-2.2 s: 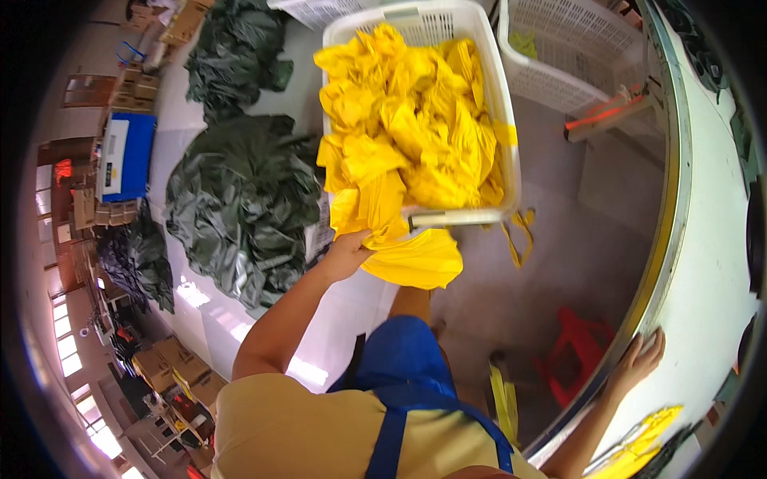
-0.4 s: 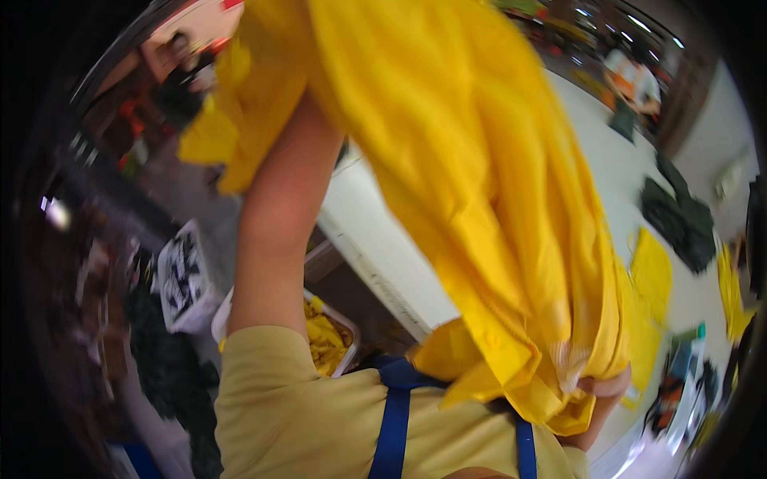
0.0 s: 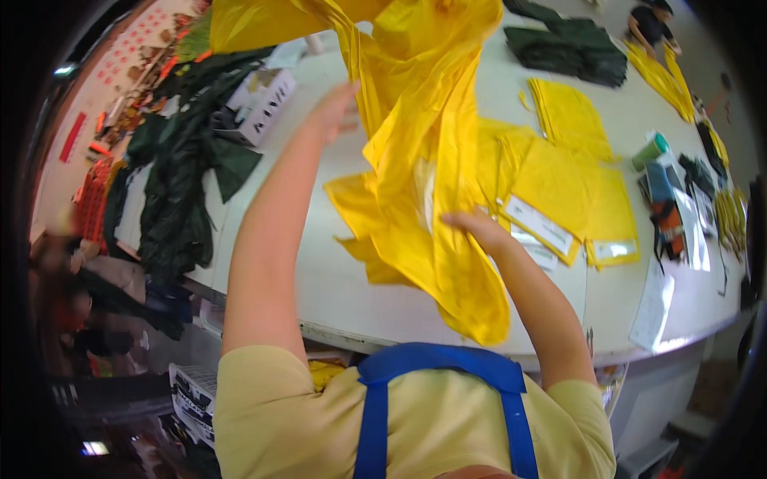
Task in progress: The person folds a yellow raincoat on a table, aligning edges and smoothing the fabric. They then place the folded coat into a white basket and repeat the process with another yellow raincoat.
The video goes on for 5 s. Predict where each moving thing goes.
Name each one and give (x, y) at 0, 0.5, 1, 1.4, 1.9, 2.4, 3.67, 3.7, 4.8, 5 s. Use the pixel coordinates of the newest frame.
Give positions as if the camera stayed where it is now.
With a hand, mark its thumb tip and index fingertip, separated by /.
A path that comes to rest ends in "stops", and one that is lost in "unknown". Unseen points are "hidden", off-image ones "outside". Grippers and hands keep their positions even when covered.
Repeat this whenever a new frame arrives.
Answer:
yellow raincoat: (425, 132) (419, 170) (413, 200) (413, 207) (366, 234) (388, 229) (428, 248) (426, 249) (424, 237) (433, 240)
left hand: (359, 86)/(362, 89) (382, 236)/(380, 235) (358, 245)/(384, 242) (335, 267)/(368, 263) (358, 287)/(387, 269) (348, 295)/(371, 275) (349, 285)/(348, 276) (351, 280)/(347, 271) (391, 322)/(400, 311) (415, 327)/(426, 312)
right hand: (447, 221)/(440, 206) (447, 294)/(470, 264) (485, 286)/(473, 276) (492, 311)/(500, 297) (404, 296)/(406, 270) (430, 328)/(441, 313) (397, 365)/(400, 351) (401, 356)/(408, 340) (433, 253)/(443, 261) (452, 273)/(465, 265)

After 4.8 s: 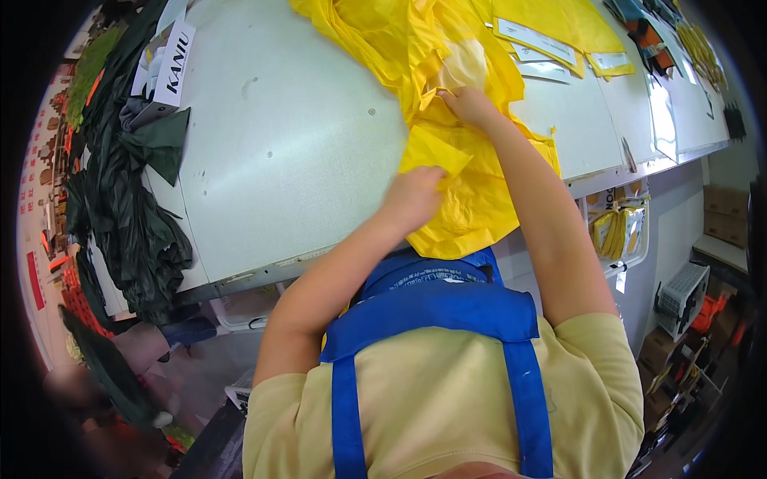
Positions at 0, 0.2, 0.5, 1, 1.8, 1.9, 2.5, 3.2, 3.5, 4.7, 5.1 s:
yellow raincoat: (425, 78) (438, 78) (443, 78) (441, 66) (450, 89) (448, 89) (450, 87) (442, 75) (419, 40) (382, 14) (388, 1)
small metal thread snips: (628, 153) (628, 153) (628, 153) (628, 153) (493, 162) (489, 163) (520, 149) (609, 163) stops
left hand: (434, 188)/(438, 170) (458, 185)/(462, 165) (460, 184)/(469, 155) (467, 159)/(464, 141) (464, 161)/(457, 158) (464, 161)/(457, 158) (463, 158)/(455, 155) (470, 192)/(471, 159) (479, 192)/(478, 157) (456, 195)/(461, 167) (451, 175)/(452, 164)
right hand: (441, 95)/(453, 104) (478, 104)/(489, 91) (539, 193)/(558, 196) (604, 162)/(621, 157) (499, 175)/(499, 157) (494, 174)/(494, 157) (524, 157)/(528, 144) (541, 205)/(542, 197) (545, 193)/(554, 191) (489, 238)/(472, 219) (477, 178)/(486, 174)

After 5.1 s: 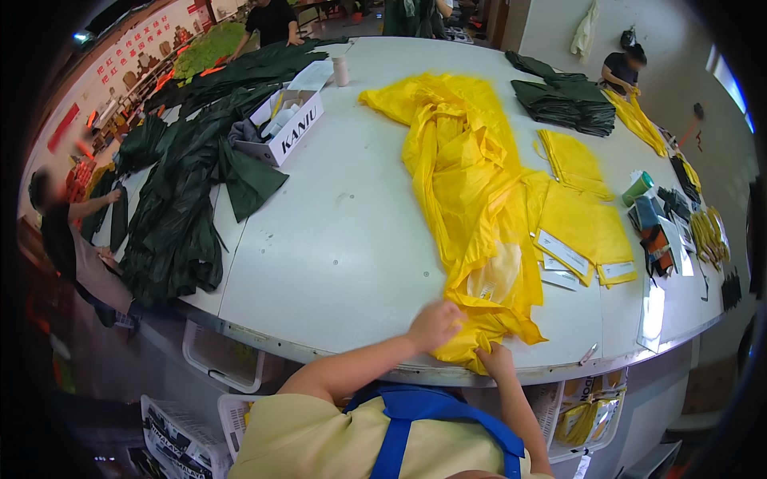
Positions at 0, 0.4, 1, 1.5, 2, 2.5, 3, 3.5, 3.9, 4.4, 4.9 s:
yellow raincoat: (470, 192) (466, 193) (464, 191) (474, 187) (486, 216) (477, 224) (476, 202) (471, 188) (471, 194) (468, 198) (470, 201)
left hand: (462, 341)/(465, 333) (461, 355)/(462, 351) (470, 340)/(469, 333) (470, 326)/(468, 323) (461, 332)/(460, 328) (479, 329)/(479, 319) (482, 319)/(483, 314) (484, 308)/(482, 303) (476, 319)/(475, 317) (513, 337)/(515, 325) (512, 350)/(518, 336)
right hand: (478, 350)/(485, 349) (478, 367)/(482, 355) (485, 345)/(488, 337) (489, 338)/(494, 315) (559, 310)/(562, 312) (487, 345)/(494, 330) (511, 344)/(517, 329) (525, 323)/(530, 313) (518, 338)/(523, 328) (515, 333)/(520, 328) (525, 347)/(528, 337)

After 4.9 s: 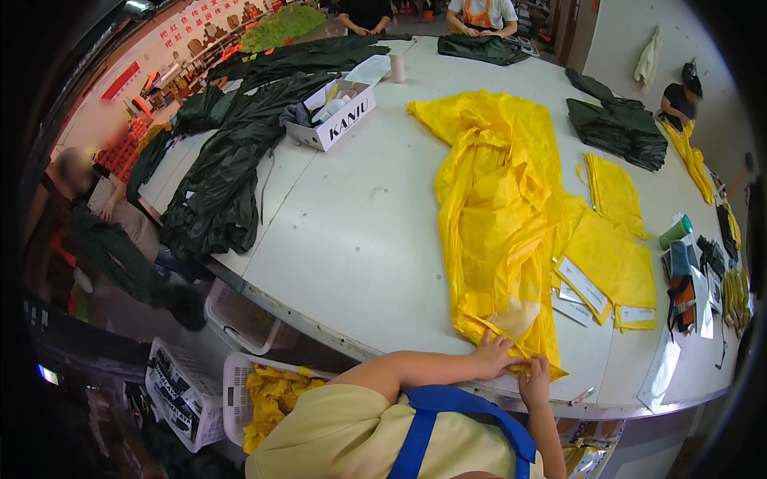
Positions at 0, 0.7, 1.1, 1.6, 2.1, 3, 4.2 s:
yellow raincoat: (500, 216) (496, 217) (503, 214) (503, 218) (502, 215) (508, 276) (490, 275)
left hand: (507, 372)/(518, 360) (510, 371)/(515, 367) (515, 371)/(516, 365) (516, 365)/(513, 365) (512, 359)/(510, 355) (511, 343)/(508, 340) (464, 295)/(470, 281)
right hand: (522, 373)/(527, 363) (521, 374)/(526, 370) (519, 371)/(524, 370) (520, 373)/(526, 370) (520, 359)/(523, 357) (527, 354)/(531, 353) (591, 351)/(606, 349)

